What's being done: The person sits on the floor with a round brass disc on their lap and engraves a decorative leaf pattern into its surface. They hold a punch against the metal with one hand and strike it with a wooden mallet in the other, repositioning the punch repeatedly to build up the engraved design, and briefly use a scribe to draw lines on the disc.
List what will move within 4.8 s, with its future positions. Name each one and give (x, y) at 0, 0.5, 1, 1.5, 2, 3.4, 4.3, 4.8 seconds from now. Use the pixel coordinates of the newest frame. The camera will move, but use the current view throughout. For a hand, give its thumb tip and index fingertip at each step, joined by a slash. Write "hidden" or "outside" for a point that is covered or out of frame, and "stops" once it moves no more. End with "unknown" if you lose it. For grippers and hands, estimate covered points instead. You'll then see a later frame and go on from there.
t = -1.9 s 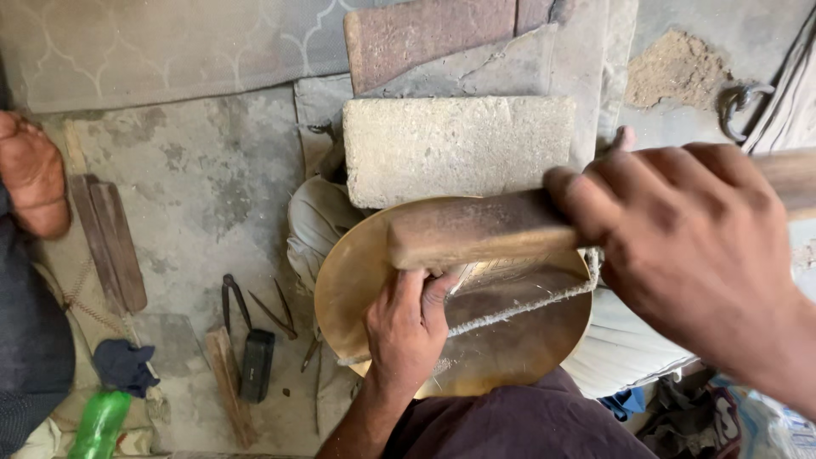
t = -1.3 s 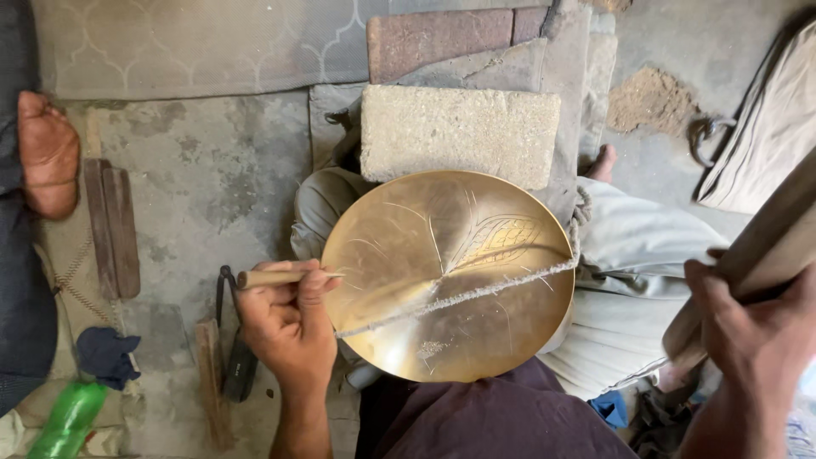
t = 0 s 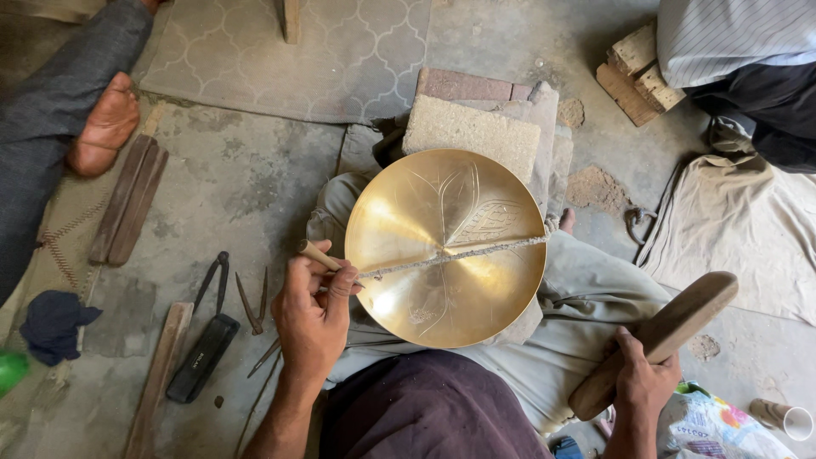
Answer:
wooden mallet stick: (655, 343) (658, 353) (663, 358) (611, 160) (501, 140) (536, 138) (564, 123) (538, 152)
pointed metal engraving punch: (328, 261) (344, 257) (372, 219) (413, 188) (422, 204) (432, 207) (433, 219) (431, 226)
left hand: (351, 268)/(331, 246) (368, 267)/(349, 244) (396, 228)/(379, 217) (433, 195)/(412, 190) (437, 206)/(417, 205) (442, 217)/(427, 196) (444, 227)/(429, 214) (443, 235)/(428, 219)
right hand: (624, 323)/(637, 322) (625, 334)/(635, 335) (623, 340)/(638, 344) (603, 217)/(637, 167) (538, 139)/(498, 97) (550, 147)/(542, 121) (536, 162)/(557, 126) (549, 173)/(542, 127)

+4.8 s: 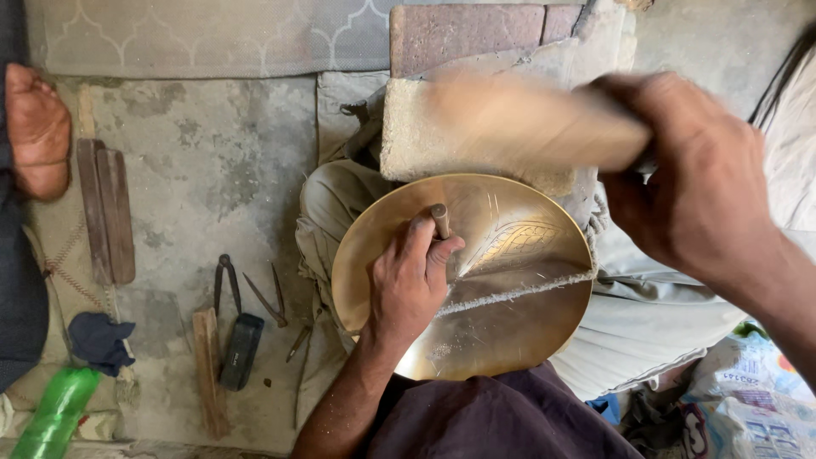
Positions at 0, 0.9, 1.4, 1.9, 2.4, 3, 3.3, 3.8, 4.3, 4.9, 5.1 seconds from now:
wooden mallet stick: (593, 130) (626, 115) (611, 127) (771, 267) (705, 316) (706, 309) (736, 191) (638, 235) (703, 319) (698, 317) (695, 320)
pointed metal engraving punch: (442, 227) (449, 240) (455, 238) (302, 268) (348, 279) (452, 210) (456, 221) (465, 227) (356, 242) (356, 240) (377, 222)
left hand: (459, 238)/(438, 217) (464, 253)/(446, 231) (468, 256)/(449, 226) (331, 269)/(309, 263) (377, 291)/(354, 269) (469, 228)/(447, 210) (471, 238)/(454, 215) (473, 243)/(456, 213) (382, 250)/(364, 233) (385, 247)/(365, 228) (400, 231)/(385, 206)
right hand: (609, 159)/(603, 92) (597, 179)/(639, 119) (629, 189)/(652, 103) (705, 291)/(745, 286) (661, 306)/(701, 303) (661, 302)/(691, 296) (666, 247)/(734, 220) (644, 224)/(625, 189) (654, 331)/(682, 323) stops

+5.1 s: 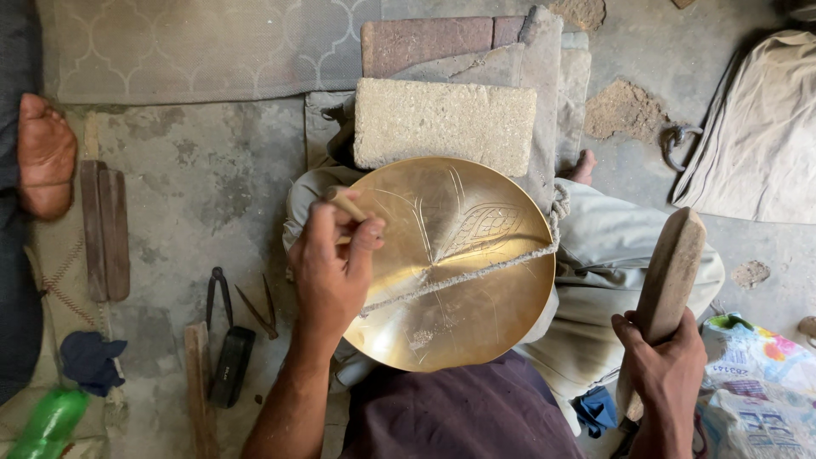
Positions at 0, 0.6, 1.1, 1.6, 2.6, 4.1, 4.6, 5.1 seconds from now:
wooden mallet stick: (664, 303) (667, 229) (650, 133) (629, 253) hidden hidden hidden hidden
pointed metal engraving punch: (353, 210) (459, 173) (457, 176) (383, 227) (509, 250) (505, 276) (498, 288) (508, 259)
left hand: (374, 217)/(361, 197) (475, 190)/(462, 150) (471, 192)/(457, 151) (402, 242)/(395, 214) (362, 310)/(345, 281) (365, 321)/(348, 294) (357, 323)/(343, 294) (358, 317)/(345, 288)
right hand: (622, 319)/(651, 313) (619, 261)/(655, 249) (621, 175)/(675, 133) (591, 276)/(630, 277) (494, 240)/(494, 220) (491, 267)/(482, 251) (481, 273)/(471, 259) (481, 245)/(484, 238)

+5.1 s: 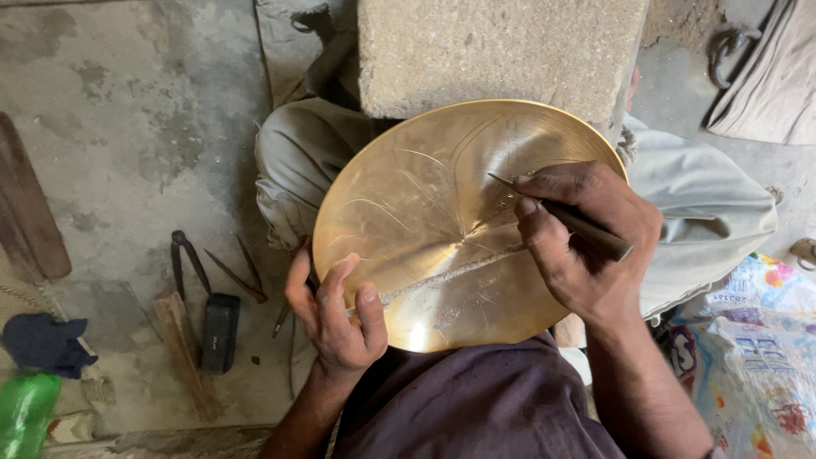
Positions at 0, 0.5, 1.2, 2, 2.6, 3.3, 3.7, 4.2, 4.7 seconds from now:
pointed metal engraving punch: (564, 217) (548, 191) (552, 205) (556, 228) (573, 226) (554, 238) (547, 250) (538, 261) (576, 260)
right hand: (528, 200)/(528, 189) (516, 190)/(516, 171) (514, 199)/(511, 186) (527, 226)/(511, 211) (552, 203)/(560, 200) (529, 213)/(543, 209) (526, 226)/(533, 218) (512, 236)/(516, 231) (536, 226)/(549, 219)

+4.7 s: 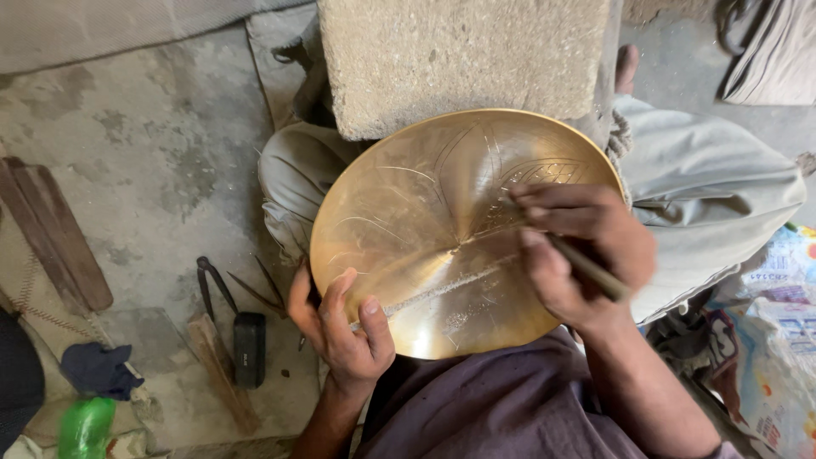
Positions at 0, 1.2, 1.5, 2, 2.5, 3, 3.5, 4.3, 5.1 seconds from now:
wooden mallet stick: hidden (580, 281) (663, 187) (788, 1) outside outside (688, 25) (765, 28) (777, 37)
pointed metal engraving punch: (571, 254) (388, 187) (409, 114) (466, 96) (460, 107) (468, 108) (485, 109) (519, 117) (518, 130)
left hand: (369, 299)/(345, 272) (424, 199)/(405, 186) (445, 139)/(418, 124) (473, 121)/(464, 72) (460, 132)/(459, 87) (465, 139)/(467, 88) (478, 144)/(488, 93) (491, 147)/(517, 112) (476, 156)/(510, 128)
right hand: (528, 223)/(541, 215) (549, 235)/(568, 197) (646, 218)/(651, 210) (723, 98)/(814, 18) (738, 28)/outside (740, 30)/outside (734, 29)/outside (713, 99)/(745, 48) (692, 115)/(723, 65)

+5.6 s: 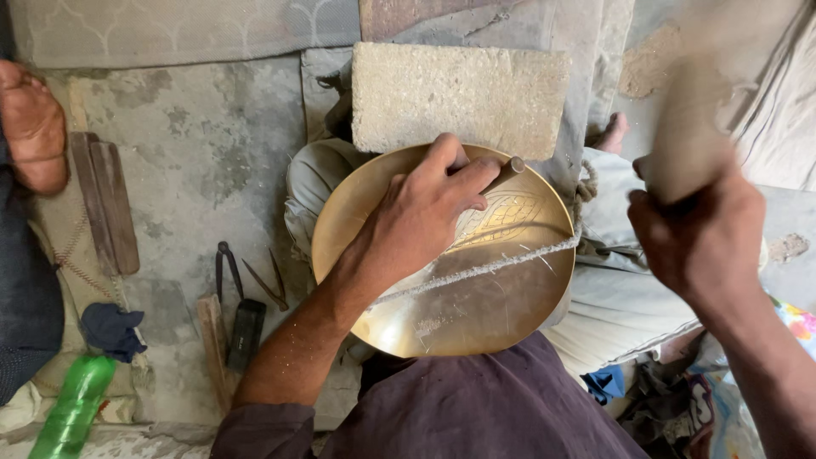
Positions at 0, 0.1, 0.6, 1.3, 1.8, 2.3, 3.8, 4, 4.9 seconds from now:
wooden mallet stick: (695, 121) (634, 172) (643, 165) (728, 176) (766, 52) (706, 1) (586, 11) (556, 61) (565, 121)
pointed metal engraving punch: (502, 176) (498, 177) (481, 181) (431, 145) (451, 122) (452, 125) (426, 152) (428, 155) (443, 179)
left hand: (471, 196)/(497, 171) (471, 197)/(495, 173) (453, 203)/(477, 181) (453, 159)/(433, 120) (458, 149)/(447, 105) (460, 155)/(440, 116) (448, 173)/(419, 145) (450, 174)/(423, 154) (459, 198)/(435, 178)
right hand: (638, 191)/(662, 153) (668, 184)/(671, 155) (673, 181)/(683, 143) (679, 235)/(732, 195) (674, 137)/(734, 72) (666, 77)/(692, 1) (641, 54)/(603, 10) (634, 52)/outside (639, 125)/(607, 79)

